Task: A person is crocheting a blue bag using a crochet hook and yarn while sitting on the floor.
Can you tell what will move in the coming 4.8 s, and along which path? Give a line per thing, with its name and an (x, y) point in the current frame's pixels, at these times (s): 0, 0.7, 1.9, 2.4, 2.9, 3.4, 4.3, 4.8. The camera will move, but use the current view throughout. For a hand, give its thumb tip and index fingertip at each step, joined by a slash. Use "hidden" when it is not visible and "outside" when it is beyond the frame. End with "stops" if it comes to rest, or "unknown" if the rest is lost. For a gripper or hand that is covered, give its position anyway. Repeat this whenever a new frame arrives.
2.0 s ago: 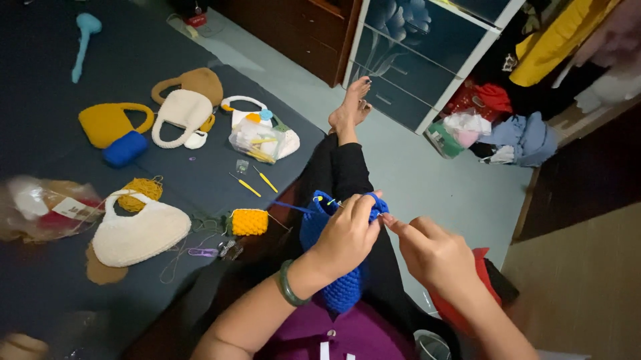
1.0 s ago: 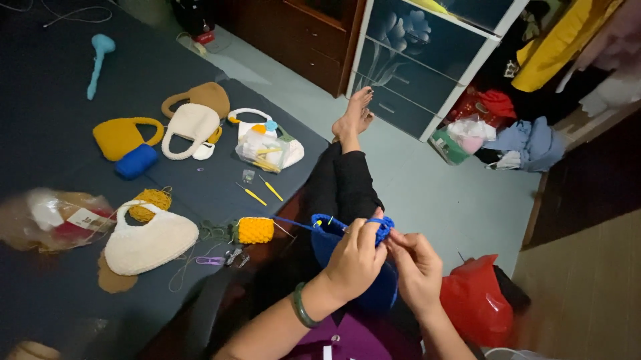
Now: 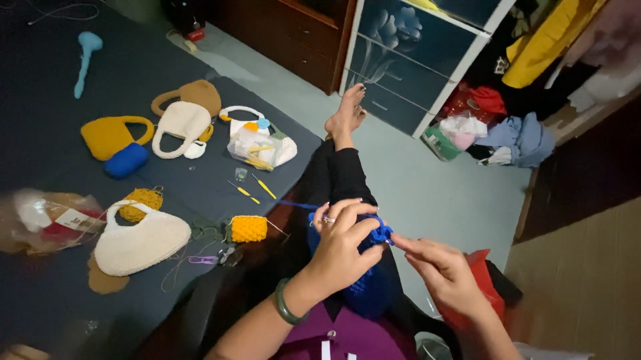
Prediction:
blue crocheted bag: (365, 280) (366, 277) (300, 265) (309, 274) (375, 246) (370, 263) (355, 276) (367, 262)
crochet hook with yellow handle: (395, 243) (388, 235) (392, 261) (397, 225) (412, 220) (395, 235) (392, 245) (413, 236)
blue yarn skein: (126, 161) (126, 161) (126, 161) (126, 161) (126, 161) (118, 179) (108, 191) (108, 191)
left hand: (383, 246)/(382, 228) (367, 232)/(376, 212) (354, 258)/(345, 267) (366, 233)/(380, 219) (307, 203)/(313, 208) (360, 237)/(369, 185) (377, 249)/(380, 186) (394, 232)/(384, 191)
right hand: (411, 260)/(393, 241) (401, 253)/(379, 230) (414, 258)/(417, 270) (395, 235)/(382, 208) (416, 228)/(407, 204) (398, 244)/(390, 224) (428, 265)/(396, 240) (427, 248)/(407, 226)

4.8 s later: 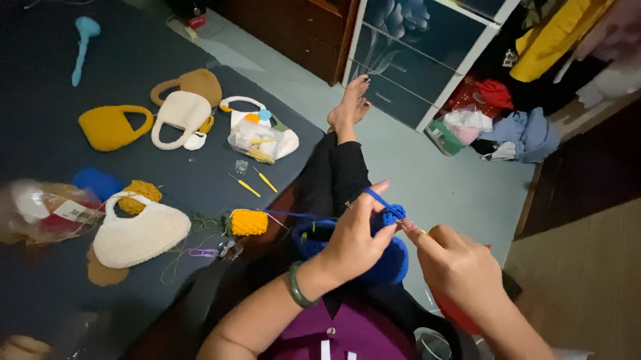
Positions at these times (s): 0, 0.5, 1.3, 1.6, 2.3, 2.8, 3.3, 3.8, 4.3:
blue crocheted bag: (366, 255) (374, 259) (348, 259) (344, 259) (360, 262) (353, 264) (366, 267) (371, 281) (366, 280)
crochet hook with yellow handle: (413, 229) (395, 225) (394, 228) (396, 222) (396, 227) (392, 233) (393, 237) (403, 243) (420, 240)
left hand: (394, 226)/(385, 183) (382, 221)/(375, 176) (379, 228)/(390, 195) (385, 228)/(384, 200) (367, 199)/(378, 197) (370, 212)/(373, 211) (377, 201)/(383, 207) (399, 195)/(403, 209) (406, 203)/(402, 218)
right hand: (427, 242)/(408, 220) (398, 241)/(393, 225) (393, 244)/(396, 237) (395, 240)/(400, 235) (392, 242)/(398, 236) (392, 247)/(391, 232) (393, 254)/(386, 231) (409, 254)/(401, 234) (427, 251)/(403, 232)

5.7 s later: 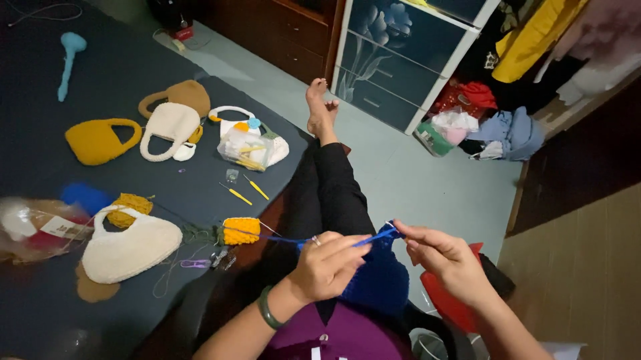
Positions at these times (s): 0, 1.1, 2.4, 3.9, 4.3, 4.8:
blue crocheted bag: (375, 276) (306, 278) (300, 284) (338, 265) stops
crochet hook with yellow handle: (399, 230) (398, 216) (392, 230) (385, 211) (381, 208) (375, 224)
left hand: (361, 258)/(368, 249) (368, 223)/(380, 218) (361, 246)/(360, 251) (369, 230)/(371, 200) (363, 227)/(360, 206) (370, 233)/(363, 214)
right hand: (412, 246)/(396, 228) (402, 220)/(397, 210) (403, 236)/(382, 221) (397, 218)/(385, 196) (391, 214)/(381, 196) (404, 228)/(376, 221)

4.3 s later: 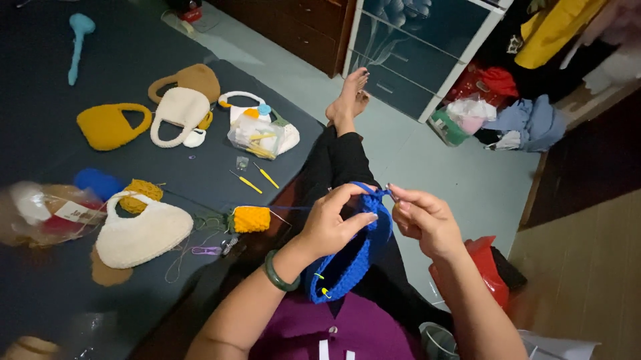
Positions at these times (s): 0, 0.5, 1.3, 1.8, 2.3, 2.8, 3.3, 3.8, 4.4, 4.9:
blue crocheted bag: (349, 255) (349, 258) (359, 263) (356, 268) (353, 265) (349, 264) (355, 265) (378, 271) (384, 262) (379, 280)
crochet hook with yellow handle: (394, 198) (387, 214) (398, 221) (393, 223) (391, 219) (387, 218) (406, 231) (419, 227) (423, 225) (426, 227)
left hand: (376, 217)/(373, 196) (383, 223)/(376, 204) (384, 222)/(383, 211) (384, 232)/(380, 217) (375, 228)/(379, 204) (372, 222)/(381, 201) (389, 236)/(407, 220) (390, 241)/(406, 218) (406, 235)/(401, 201) (406, 239)/(410, 204)
right hand: (404, 204)/(394, 187) (418, 220)/(389, 212) (404, 237)/(399, 224) (395, 240)/(395, 232) (397, 238)/(391, 220) (394, 246)/(383, 219) (444, 259)/(412, 234) (429, 238)/(411, 210) (433, 237)/(412, 220) (431, 237)/(414, 222)

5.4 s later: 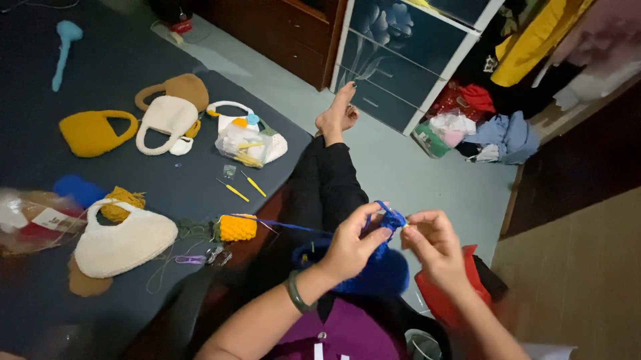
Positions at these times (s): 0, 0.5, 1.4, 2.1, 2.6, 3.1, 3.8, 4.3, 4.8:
blue crocheted bag: (369, 268) (306, 247) (286, 271) (362, 249) (333, 265) (354, 261) (333, 267) (339, 262) (339, 257)
crochet hook with yellow handle: (405, 226) (405, 228) (386, 257) (378, 209) (397, 204) (363, 218) (332, 250) (338, 254) (340, 253)
left hand: (392, 236)/(387, 205) (376, 232)/(384, 217) (349, 250)/(359, 260) (368, 229)/(369, 194) (382, 220)/(385, 173) (369, 235)/(354, 203) (321, 257)/(321, 235) (325, 259)/(324, 246) (328, 257)/(328, 246)
right hand: (408, 231)/(411, 220) (418, 234)/(416, 241) (412, 273)/(414, 271) (396, 228)/(376, 205) (407, 212)/(392, 187) (373, 223)/(365, 208) (343, 257)/(336, 259) (367, 276)/(341, 256) (361, 274)/(344, 252)

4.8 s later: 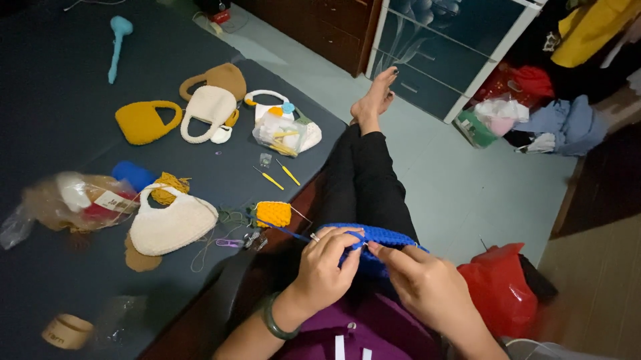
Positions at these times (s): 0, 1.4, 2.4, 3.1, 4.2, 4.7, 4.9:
blue crocheted bag: (369, 250) (379, 253) (362, 264) (325, 243) (373, 254) (376, 259) (369, 263)
crochet hook with yellow handle: (370, 246) (370, 246) (372, 250) (412, 198) (434, 202) (414, 237) (401, 244)
left hand: (358, 250)/(357, 239) (357, 254)/(358, 237) (348, 258)/(359, 240) (376, 174)/(390, 175) (425, 226)/(403, 205) (389, 235)/(365, 222) (373, 242)/(349, 232)
right hand: (391, 268)/(374, 246) (373, 261)/(370, 246) (387, 261)/(370, 245) (415, 203)/(409, 193) (431, 208)/(428, 228) (401, 238)/(404, 255) (384, 242)/(393, 259)

